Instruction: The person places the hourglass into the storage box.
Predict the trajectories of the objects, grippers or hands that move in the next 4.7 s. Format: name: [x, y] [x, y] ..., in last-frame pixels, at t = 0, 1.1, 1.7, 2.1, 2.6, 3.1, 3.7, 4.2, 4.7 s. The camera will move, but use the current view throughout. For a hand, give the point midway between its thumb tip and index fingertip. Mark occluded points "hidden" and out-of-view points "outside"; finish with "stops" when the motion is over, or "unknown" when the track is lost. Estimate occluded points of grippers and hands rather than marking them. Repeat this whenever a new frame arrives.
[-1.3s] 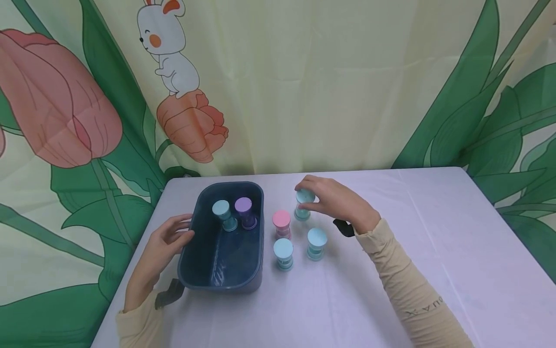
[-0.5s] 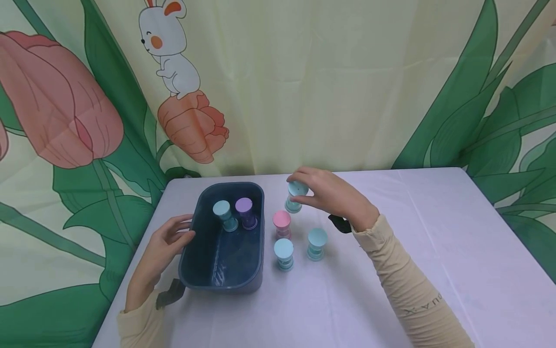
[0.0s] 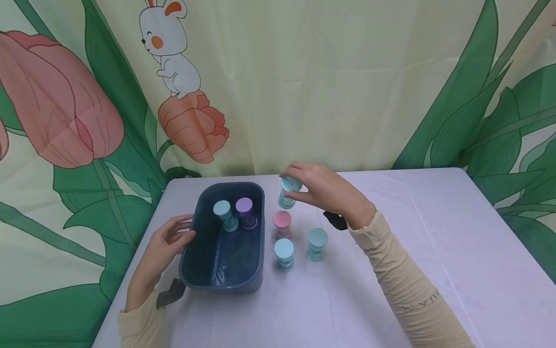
light blue hourglass: [288, 192] [272, 191] [260, 192] [251, 194] [242, 200] [235, 206] [228, 213] [228, 218] [226, 222]
right hand: [286, 190] [268, 189] [256, 189] [246, 191] [235, 196] [227, 203] [217, 209] [217, 213] [215, 218]

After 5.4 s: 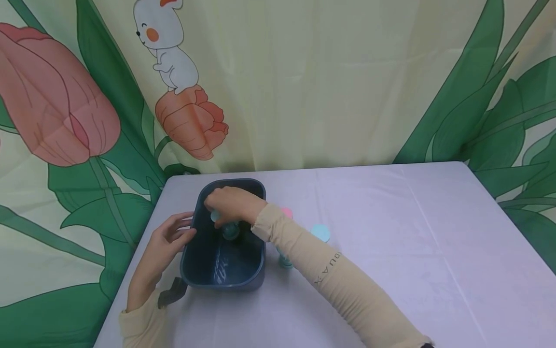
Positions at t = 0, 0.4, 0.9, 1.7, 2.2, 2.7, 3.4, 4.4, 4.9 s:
right hand: [215, 222] [213, 226] [215, 230] [216, 231] [217, 223] [223, 218] [245, 217] [279, 220] [293, 225]

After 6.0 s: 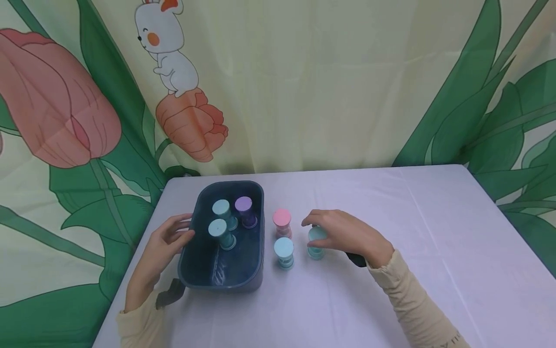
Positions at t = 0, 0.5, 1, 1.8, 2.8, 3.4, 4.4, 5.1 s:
light blue hourglass: [317, 244] [317, 242] [315, 238] [310, 223] [300, 210] [288, 202] [265, 200] [255, 205]
right hand: [310, 238] [312, 244] [311, 237] [306, 220] [297, 207] [283, 200] [261, 199] [249, 203]

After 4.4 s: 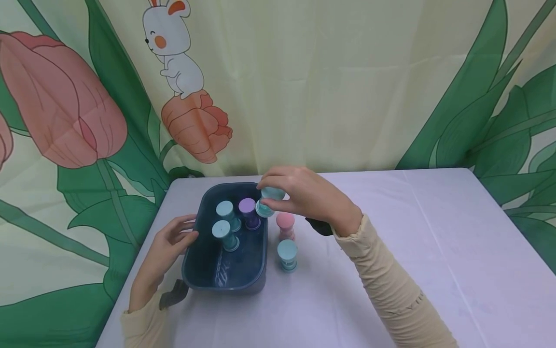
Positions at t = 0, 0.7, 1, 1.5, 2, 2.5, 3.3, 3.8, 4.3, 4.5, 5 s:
light blue hourglass: [269, 201] [258, 206] [255, 211] [254, 216] [255, 219] [254, 225] [253, 232] stops
right hand: [264, 200] [253, 204] [250, 209] [247, 214] [247, 217] [246, 225] [243, 234] [243, 235] [246, 231] [250, 228] [263, 223]

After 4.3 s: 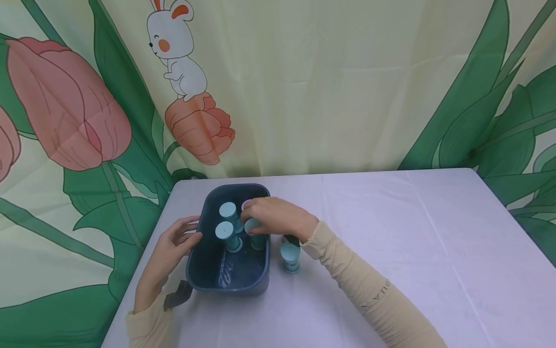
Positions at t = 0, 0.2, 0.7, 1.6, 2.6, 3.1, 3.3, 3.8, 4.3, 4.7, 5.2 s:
pink hourglass: [289, 231] [289, 231] [289, 231] [289, 231] [288, 227] [287, 224] [287, 222] [285, 219] [282, 216] [280, 212] [282, 210]
right hand: [249, 232] [253, 229] [266, 223] [286, 226] [285, 229] [284, 224] [284, 222] [283, 216] [280, 212] [279, 210] [274, 206]

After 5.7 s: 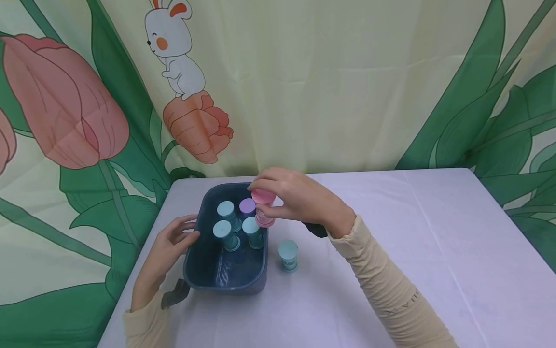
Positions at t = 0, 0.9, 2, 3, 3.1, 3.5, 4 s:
pink hourglass: [264, 207] [237, 219] [218, 242] [220, 255] [220, 256] [221, 260] [221, 261]
right hand: [258, 202] [229, 214] [206, 238] [210, 257] [210, 259] stops

